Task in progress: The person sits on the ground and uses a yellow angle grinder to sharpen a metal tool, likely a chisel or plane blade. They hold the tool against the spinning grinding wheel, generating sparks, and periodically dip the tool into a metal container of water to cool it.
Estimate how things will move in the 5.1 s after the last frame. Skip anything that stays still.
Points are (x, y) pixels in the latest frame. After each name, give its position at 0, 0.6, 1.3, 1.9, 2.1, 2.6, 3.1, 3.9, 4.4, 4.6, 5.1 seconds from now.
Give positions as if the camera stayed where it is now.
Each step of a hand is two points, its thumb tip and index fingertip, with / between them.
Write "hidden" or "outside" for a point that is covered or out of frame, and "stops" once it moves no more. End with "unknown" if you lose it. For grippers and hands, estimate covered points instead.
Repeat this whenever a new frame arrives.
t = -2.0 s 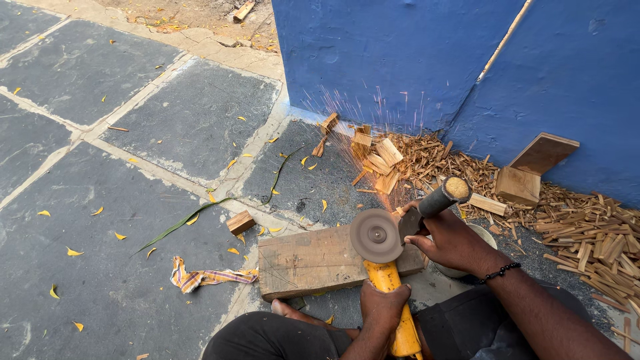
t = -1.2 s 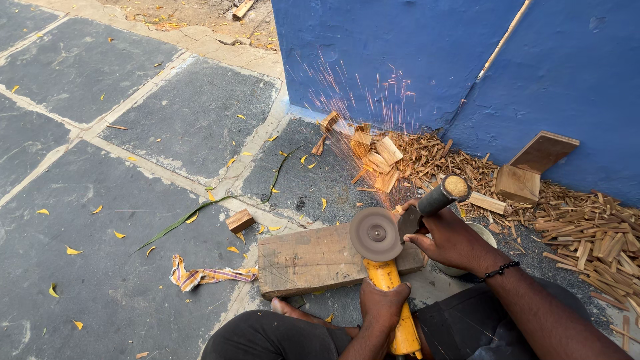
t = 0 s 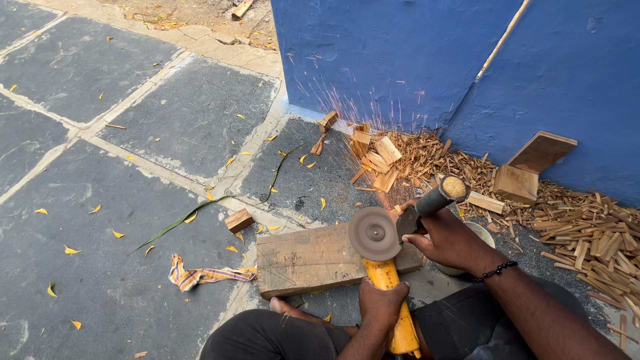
wide chisel with metal handle: (423, 209) (484, 208) (476, 229) (508, 243) (521, 254) (543, 257) (515, 236) (494, 219) (487, 220) (529, 217) (494, 232)
right hand: (406, 241)/(404, 205) (507, 207)/(467, 201) (482, 248)/(445, 221) (503, 232)/(482, 218) (504, 239)/(486, 226) (509, 247)/(504, 231) (548, 240)/(492, 235) (476, 231)/(471, 223) (472, 236)/(464, 216) (483, 233)/(483, 205) (452, 249)/(454, 227)

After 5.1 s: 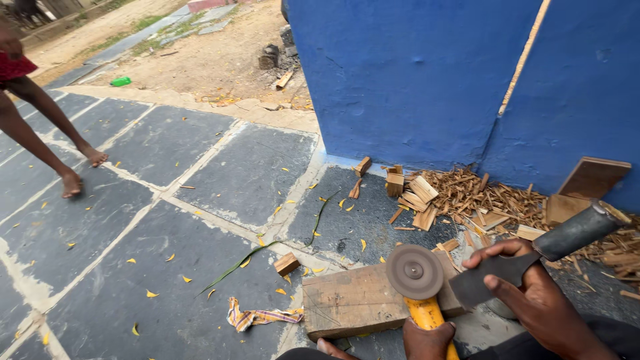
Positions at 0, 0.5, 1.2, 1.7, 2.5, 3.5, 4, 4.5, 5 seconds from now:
wide chisel with metal handle: (527, 259) (500, 255) (455, 235) (452, 238) (451, 241) (455, 241) stops
right hand: (486, 277)/(486, 256) (466, 295)/(460, 253) (437, 269)/(434, 235) (436, 271)/(434, 240) (435, 274)/(434, 243) (441, 272)/(441, 239) stops

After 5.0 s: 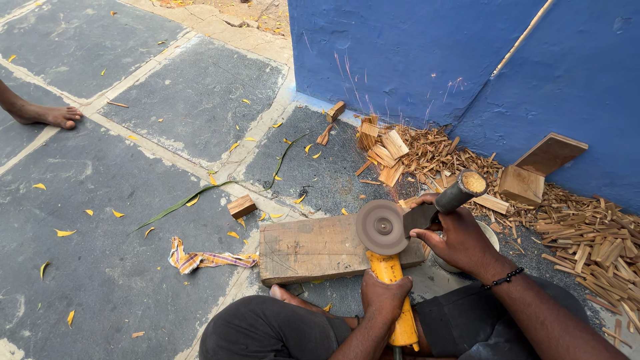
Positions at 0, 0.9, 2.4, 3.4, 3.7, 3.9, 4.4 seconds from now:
wide chisel with metal handle: (434, 205) (442, 223) (468, 327) (442, 349) (447, 348) stops
right hand: (412, 237)/(419, 203) (416, 255)/(422, 222) (449, 334)/(473, 334) (458, 353)/(432, 317) (463, 341)/(435, 310) stops

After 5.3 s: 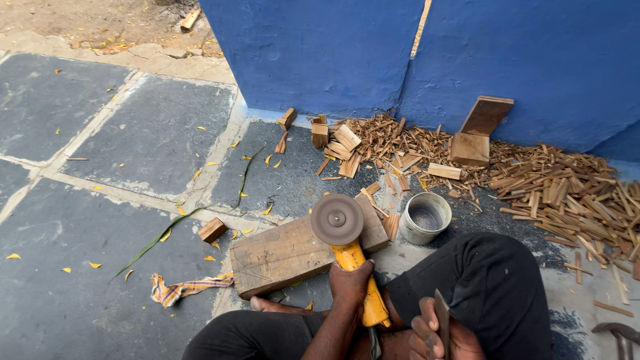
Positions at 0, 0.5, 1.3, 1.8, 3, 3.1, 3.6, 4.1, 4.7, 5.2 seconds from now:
wide chisel with metal handle: (443, 326) (422, 322) (441, 201) (451, 205) (441, 264) (425, 255) (434, 258) (430, 268) (419, 204) (410, 194)
right hand: (447, 313)/(435, 326) (438, 315)/(413, 318) (436, 201)/(438, 199) (470, 206)/(464, 204) (439, 238)/(409, 241) (429, 223)/(401, 234) (462, 225)/(407, 219) (452, 237)/(401, 244) (379, 224)/(367, 192) (376, 223)/(364, 200)

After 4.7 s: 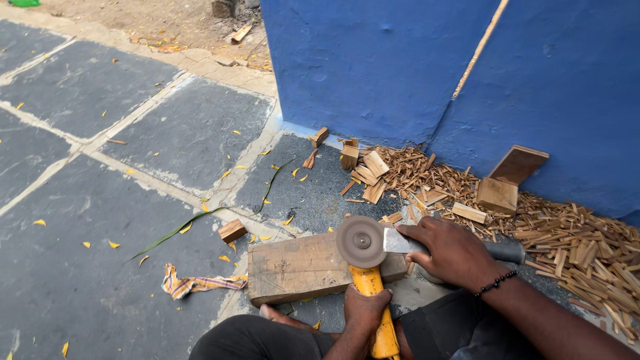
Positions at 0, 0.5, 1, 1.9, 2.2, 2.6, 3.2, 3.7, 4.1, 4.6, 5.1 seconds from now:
wide chisel with metal handle: (450, 247) (442, 235) stops

